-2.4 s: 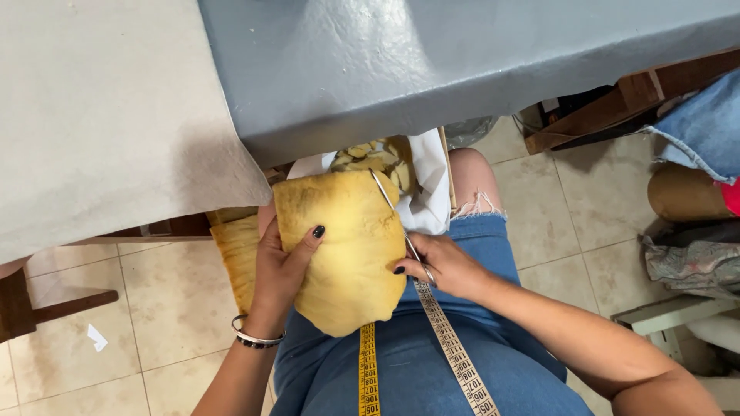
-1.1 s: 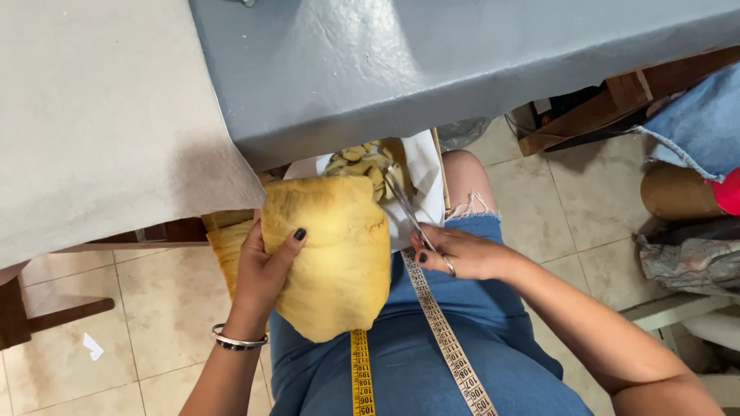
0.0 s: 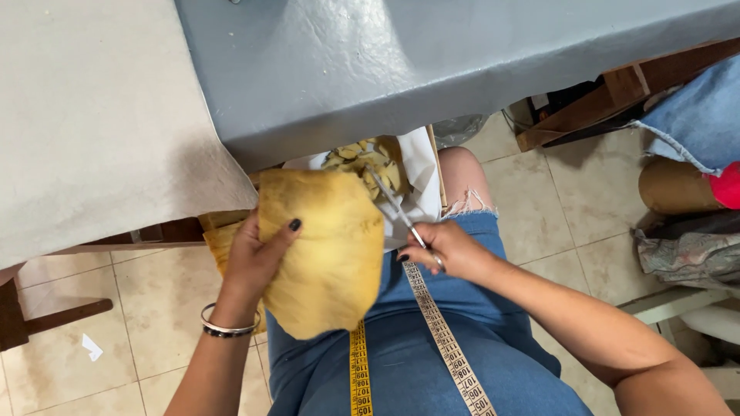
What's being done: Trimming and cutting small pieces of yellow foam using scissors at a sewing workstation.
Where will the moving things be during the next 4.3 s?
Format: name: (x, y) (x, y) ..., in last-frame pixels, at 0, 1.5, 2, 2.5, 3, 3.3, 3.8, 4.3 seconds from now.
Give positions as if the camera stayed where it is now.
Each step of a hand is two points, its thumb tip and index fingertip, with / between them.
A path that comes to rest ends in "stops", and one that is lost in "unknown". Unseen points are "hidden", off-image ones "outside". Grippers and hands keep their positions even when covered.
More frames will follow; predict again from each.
yellow foam sheet: (320, 251) (334, 252) (335, 253) (316, 255) (314, 260) (329, 252) (329, 248) (335, 240)
metal scissors: (406, 221) (407, 224) (403, 212) (412, 207) (412, 221) (404, 217) (423, 204) (405, 212)
left hand: (292, 223)/(281, 216) (315, 220)/(308, 209) (325, 219)/(315, 202) (299, 223)/(291, 208) (333, 218)/(339, 202) (352, 205)/(349, 198) (349, 209)/(348, 190) (351, 193)/(349, 173)
right hand: (402, 257)/(416, 256) (412, 263)/(414, 245) (406, 245)/(410, 248) (421, 239)/(425, 244) (410, 278)/(429, 236) (395, 257)/(422, 236) (425, 245)/(436, 228) (405, 245)/(424, 231)

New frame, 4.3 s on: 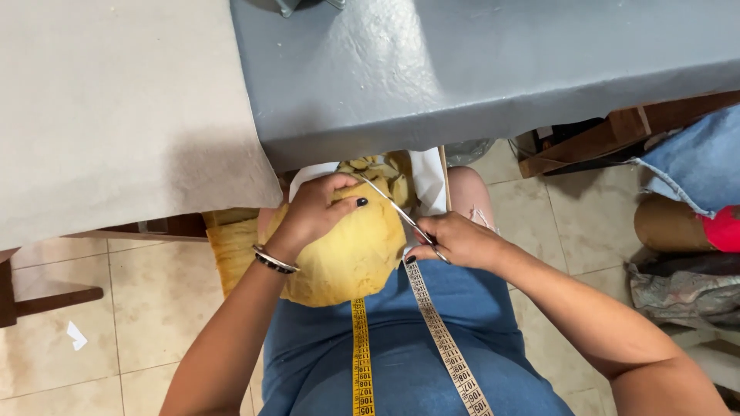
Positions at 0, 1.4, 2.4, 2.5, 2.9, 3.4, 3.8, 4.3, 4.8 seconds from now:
metal scissors: (410, 223) (433, 209) (429, 225) (423, 231) (403, 227) (409, 235) (406, 228) (419, 231) (408, 225)
left hand: (361, 199)/(359, 181) (372, 206)/(350, 204) (365, 211)/(358, 193) (362, 210)/(349, 187) (365, 205)/(335, 187) (365, 206)/(357, 207) (370, 210)/(360, 206) (355, 208)/(345, 186) (366, 206)/(351, 197)
right hand: (408, 254)/(427, 242) (430, 245)/(446, 231) (434, 262)/(444, 242) (430, 269)/(439, 248) (403, 259)/(424, 249) (409, 268)/(424, 260) (401, 260)/(417, 255) (422, 284)/(441, 245) (402, 260)/(422, 243)

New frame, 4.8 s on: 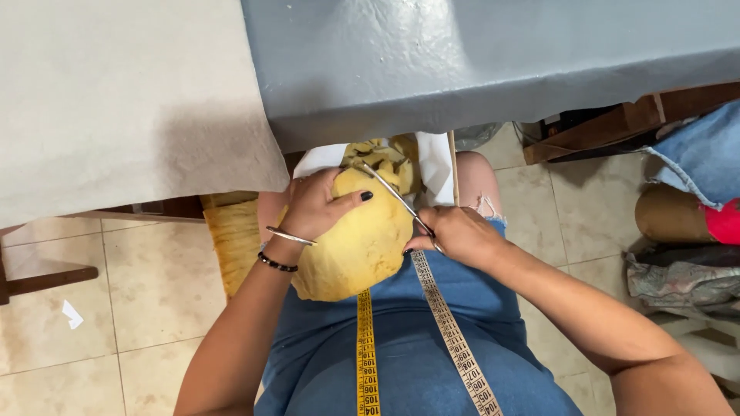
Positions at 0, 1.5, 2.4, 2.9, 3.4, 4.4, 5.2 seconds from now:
yellow foam sheet: (348, 236) (348, 238) (346, 234) (320, 230) (331, 220) (326, 227) (334, 238)
metal scissors: (414, 214) (414, 220) (432, 216) (452, 219) (456, 224) (405, 225) (424, 227)
left hand: (372, 193)/(356, 183) (371, 199)/(364, 177) (357, 204)/(350, 175) (380, 278)/(386, 281) (383, 246)/(374, 205) (305, 258)/(281, 228) (299, 267)/(280, 232)
right hand: (407, 249)/(428, 232) (417, 259)/(430, 252) (437, 252)/(445, 249) (450, 263)/(423, 248) (435, 259)/(440, 243) (389, 263)/(421, 250) (426, 278)/(446, 242)

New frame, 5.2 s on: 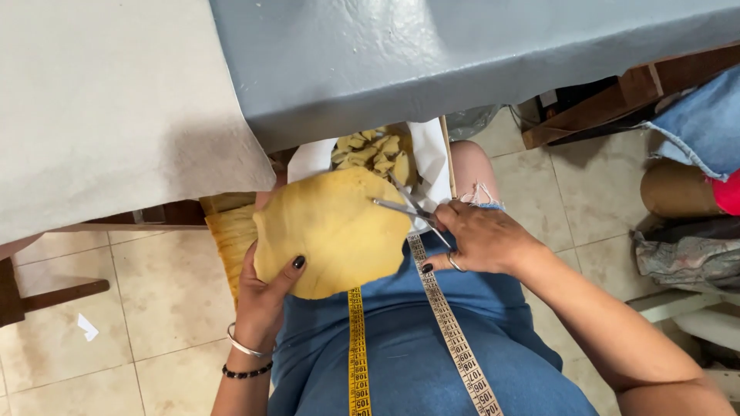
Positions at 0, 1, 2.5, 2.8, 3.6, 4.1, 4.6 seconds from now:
metal scissors: (421, 215) (429, 211) (408, 217) (417, 209) (401, 213) (420, 213) (405, 218)
right hand: (425, 265)/(444, 229) (429, 265)/(449, 223) (410, 260)/(426, 244) (418, 247)/(430, 243) (397, 256)/(422, 240) (419, 265)/(436, 225) (400, 258)/(426, 238)

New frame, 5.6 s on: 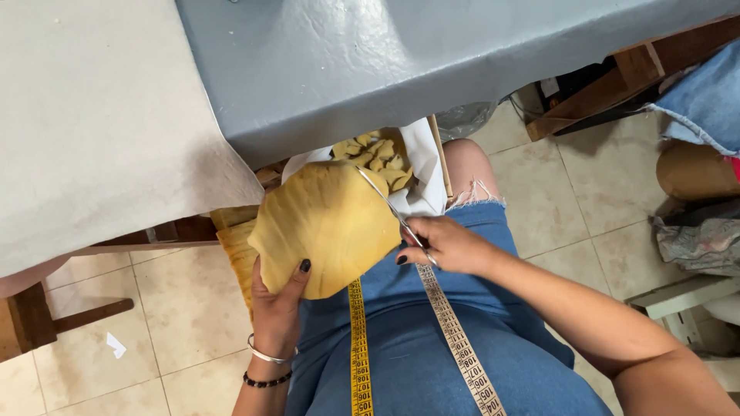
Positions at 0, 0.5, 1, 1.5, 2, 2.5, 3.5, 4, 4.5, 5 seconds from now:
yellow foam sheet: (325, 229) (314, 226) (332, 234) (339, 237) (335, 237) (325, 232) (332, 226) (339, 233) stops
metal scissors: (401, 220) (410, 215) (409, 212) (410, 214) (406, 223) (429, 208) (417, 234) (401, 218) (404, 221) (415, 210)
left hand: (305, 266)/(281, 237) (289, 262)/(266, 236) (309, 270)/(286, 240) (319, 269)/(299, 240) (314, 264)/(294, 237) (296, 270)/(267, 240) (315, 186)/(312, 163) (334, 181)/(333, 168) (338, 182)/(332, 172) (357, 194)/(353, 181)
right hand: (398, 259)/(414, 245) (407, 253)/(418, 251) (411, 268)/(427, 215) (412, 262)/(434, 230) (403, 255)/(425, 244) (428, 243)/(440, 242) (420, 283)/(437, 253) (391, 258)/(413, 240) (396, 255)/(414, 250) (419, 264)/(434, 221)

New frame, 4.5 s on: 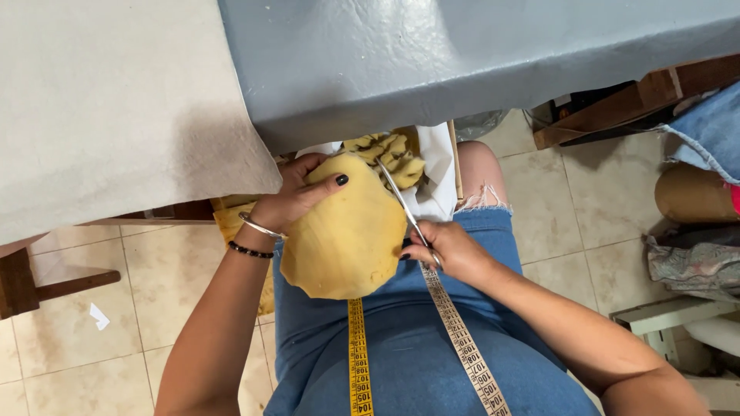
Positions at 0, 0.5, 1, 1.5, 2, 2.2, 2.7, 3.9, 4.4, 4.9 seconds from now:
yellow foam sheet: (343, 229) (349, 232) (356, 234) (349, 227) (350, 225) (350, 225) (344, 230) (357, 226) (349, 225) (360, 220)
metal scissors: (413, 221) (426, 211) (419, 217) (437, 208) (421, 211) (422, 209) (437, 209) (429, 201) stops
left hand: (351, 176)/(344, 164) (370, 191)/(366, 176) (382, 184)/(378, 179) (383, 197)/(377, 160) (378, 195)/(360, 148) (330, 203)/(329, 191) (331, 202)/(332, 182) (355, 192)/(355, 188) (350, 193)/(349, 188) (365, 193)/(366, 179)
right hand: (401, 255)/(420, 251) (425, 267)/(443, 224) (401, 252)/(418, 241) (435, 254)/(450, 225) (414, 246)/(432, 230) (415, 242)/(434, 233) (436, 256)/(448, 226) (426, 251)/(443, 219) (433, 238)/(453, 225) (431, 248)/(447, 218)

